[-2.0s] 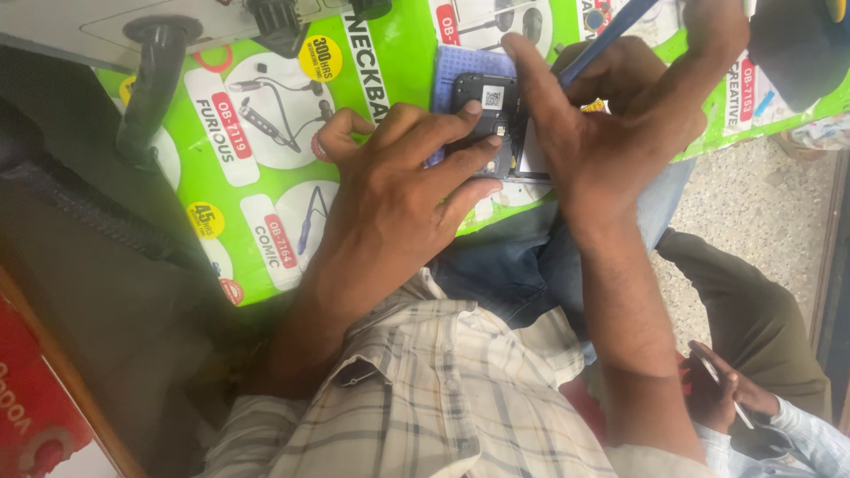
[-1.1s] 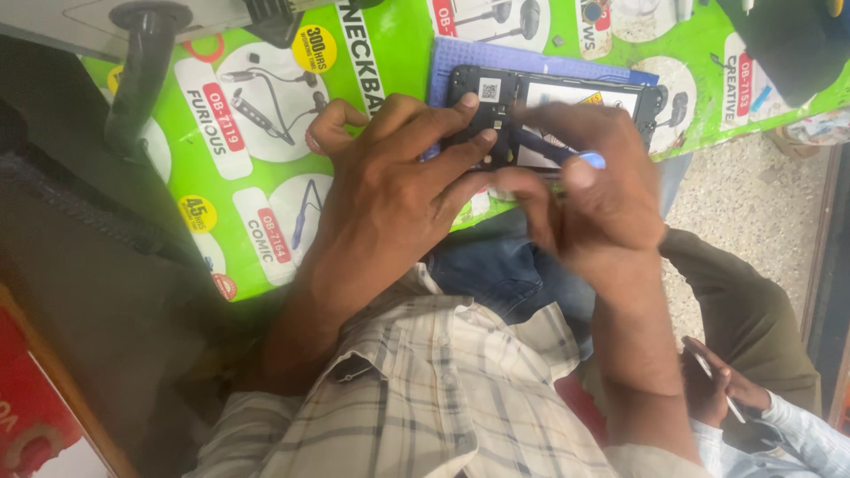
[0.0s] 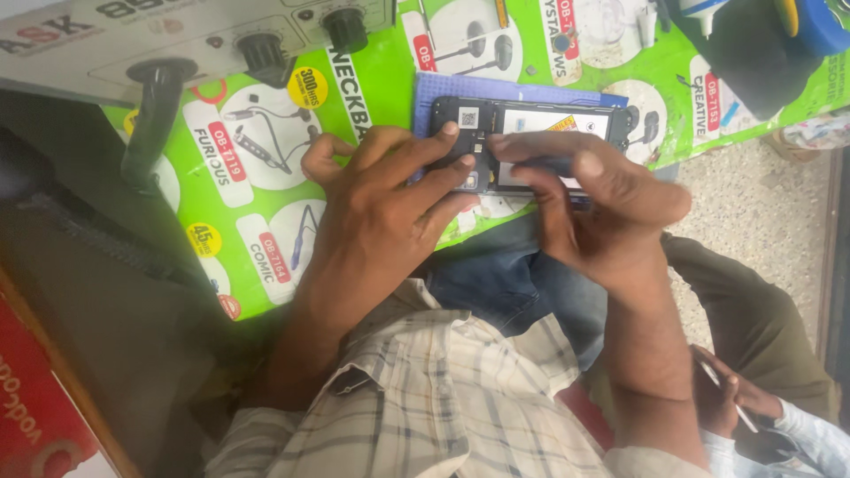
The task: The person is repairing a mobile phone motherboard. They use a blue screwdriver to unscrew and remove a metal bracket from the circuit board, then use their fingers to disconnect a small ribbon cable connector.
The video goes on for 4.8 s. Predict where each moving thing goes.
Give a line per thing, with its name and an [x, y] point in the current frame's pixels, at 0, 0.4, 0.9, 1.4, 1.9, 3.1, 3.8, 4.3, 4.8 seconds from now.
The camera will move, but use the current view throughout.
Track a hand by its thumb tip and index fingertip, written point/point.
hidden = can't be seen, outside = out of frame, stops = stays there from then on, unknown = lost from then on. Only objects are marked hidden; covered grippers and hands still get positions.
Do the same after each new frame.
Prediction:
blue screwdriver: [547, 165] [543, 160] [570, 118] [595, 79] [617, 43] [587, 42] [571, 44] [541, 42] [555, 38]
left hand: [476, 204]/[465, 167] [480, 205]/[471, 170] [485, 220]/[478, 183] [485, 220]/[475, 180] [477, 210]/[456, 158] [474, 200]/[460, 159] stops
right hand: [532, 166]/[580, 132] [522, 168]/[560, 125] outside outside [571, 76]/outside [555, 79]/[691, 5] [546, 69]/outside [529, 49]/outside [552, 58]/outside

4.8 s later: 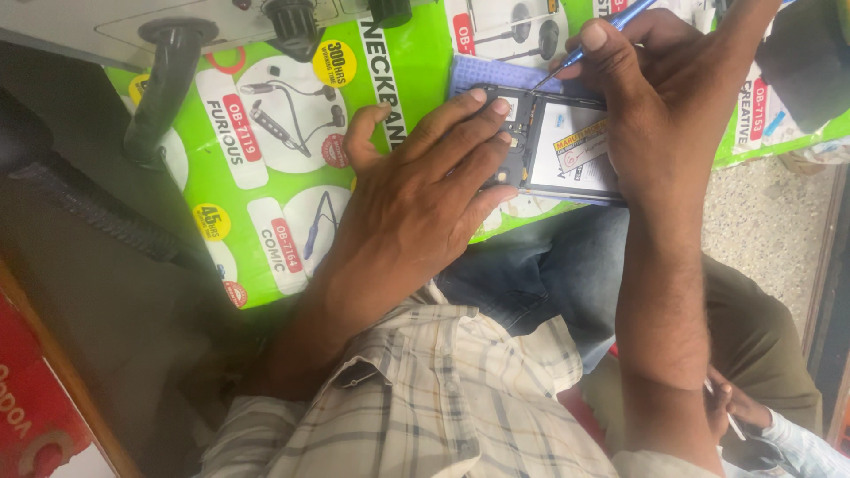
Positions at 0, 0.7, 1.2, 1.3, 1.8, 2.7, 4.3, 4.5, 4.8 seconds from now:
blue screwdriver: [604, 31] [616, 33] [611, 83] [607, 78] [621, 70] [630, 80] hidden hidden [656, 26]
left hand: [511, 194]/[501, 148] [511, 195]/[503, 149] [510, 196]/[503, 151] [511, 197]/[503, 151] [513, 195]/[503, 152] [510, 195]/[500, 146] [530, 220]/[526, 163] [521, 205]/[514, 151] [516, 194]/[505, 144]
right hand: [602, 51]/outside [604, 63]/outside [561, 107]/[669, 68] [565, 113]/[690, 60] [594, 93]/[726, 37] [578, 110]/[711, 53] unknown

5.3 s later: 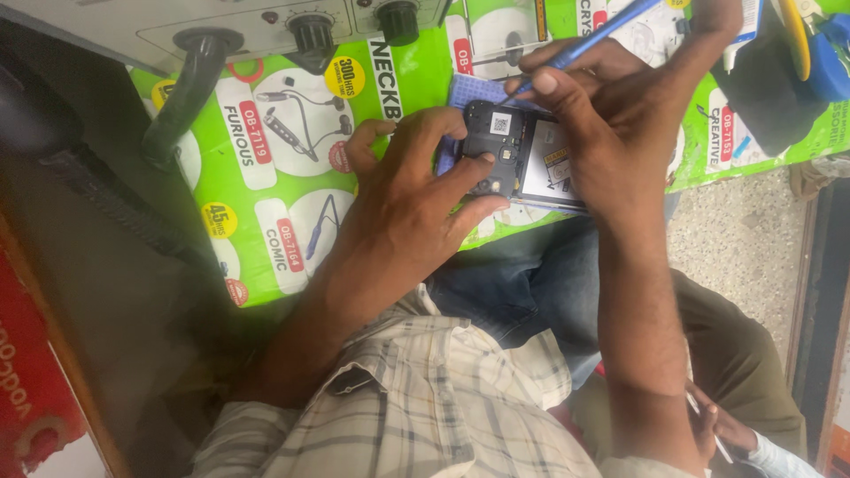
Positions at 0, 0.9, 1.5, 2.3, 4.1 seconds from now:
blue screwdriver: [587, 44] [572, 40] [576, 45] [565, 96] [564, 104]
right hand: [549, 77]/outside [533, 70]/outside [532, 81]/outside [518, 127]/[599, 56] [527, 123]/[622, 75]

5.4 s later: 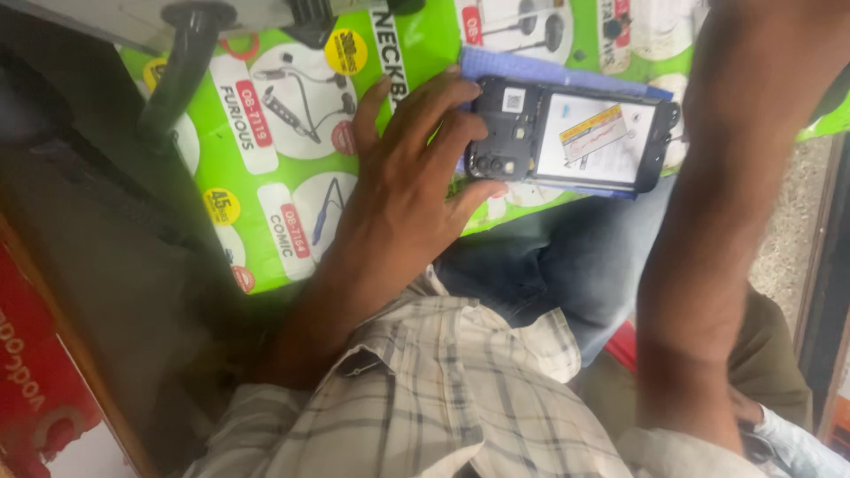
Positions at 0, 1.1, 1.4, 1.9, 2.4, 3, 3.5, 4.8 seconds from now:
blue screwdriver: hidden [601, 48] [604, 49] [606, 47] [601, 49] [561, 108] [544, 111] [566, 140]
left hand: [500, 192]/[477, 138] [499, 183]/[474, 142] [499, 185]/[475, 144] [501, 184]/[473, 144] [498, 184]/[472, 142] [497, 185]/[473, 139] [497, 186]/[474, 143] [489, 175]/[489, 139]
right hand: outside [544, 80]/[715, 9] [551, 98]/[724, 25] [560, 96]/[740, 20] [556, 113]/[738, 19] [524, 131]/[592, 83] [518, 130]/[543, 70] [506, 148]/[595, 89]

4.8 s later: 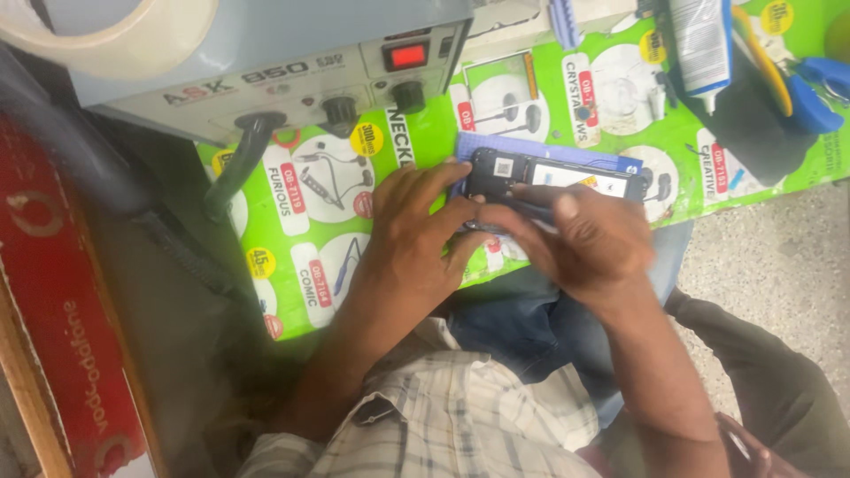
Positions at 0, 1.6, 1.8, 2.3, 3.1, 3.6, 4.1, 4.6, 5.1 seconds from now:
blue screwdriver: [531, 210] hidden [629, 167] [561, 186] [565, 186] [557, 195] [500, 230] [511, 239] [510, 237]
right hand: [492, 217]/[537, 175] [695, 51]/[752, 37] [601, 164]/[716, 133] [527, 203]/[648, 150] [530, 203]/[649, 153] [527, 211]/[612, 171] [477, 248]/[492, 216] [490, 243]/[509, 210] [494, 241]/[516, 210]

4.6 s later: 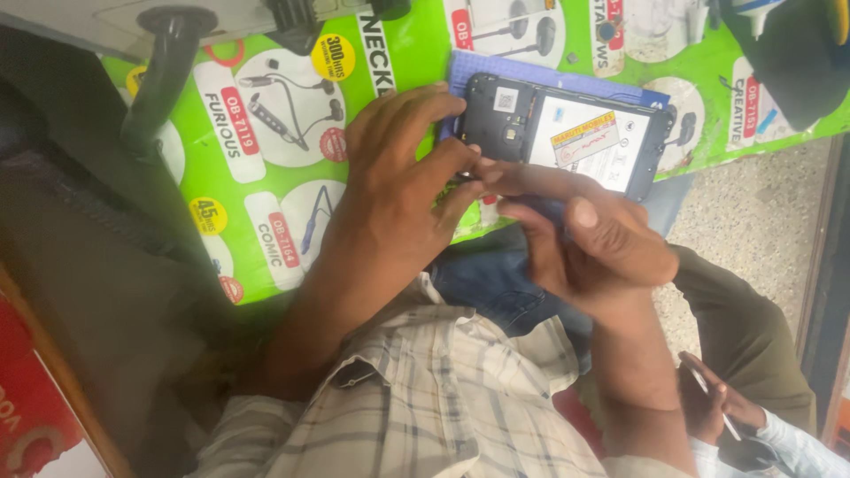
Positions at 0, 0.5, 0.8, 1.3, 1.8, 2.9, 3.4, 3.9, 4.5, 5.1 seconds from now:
blue screwdriver: [538, 206] [536, 202] [550, 187] [537, 211] [708, 131] [582, 60] [600, 58] [586, 100] [546, 142] [668, 67]
small round blue fingerprint sensor with ribbon cable: [606, 31] [606, 31] [606, 31] [606, 31] [606, 31] [511, 138] [507, 133] [504, 134] stops
left hand: [480, 193]/[470, 160] [479, 192]/[469, 163] [480, 195]/[466, 162] [477, 194]/[469, 161] [485, 203]/[473, 169] [490, 199]/[499, 149] [481, 198]/[500, 144] [475, 197]/[495, 145] stops
right hand: [503, 204]/[550, 173] [508, 203]/[558, 172] [508, 188]/[563, 139] [503, 207]/[554, 183] [653, 137]/[710, 116] [519, 126]/[528, 107] [527, 120]/[536, 100] [532, 140]/[528, 109] [537, 168]/[538, 161] [626, 89]/[680, 22]

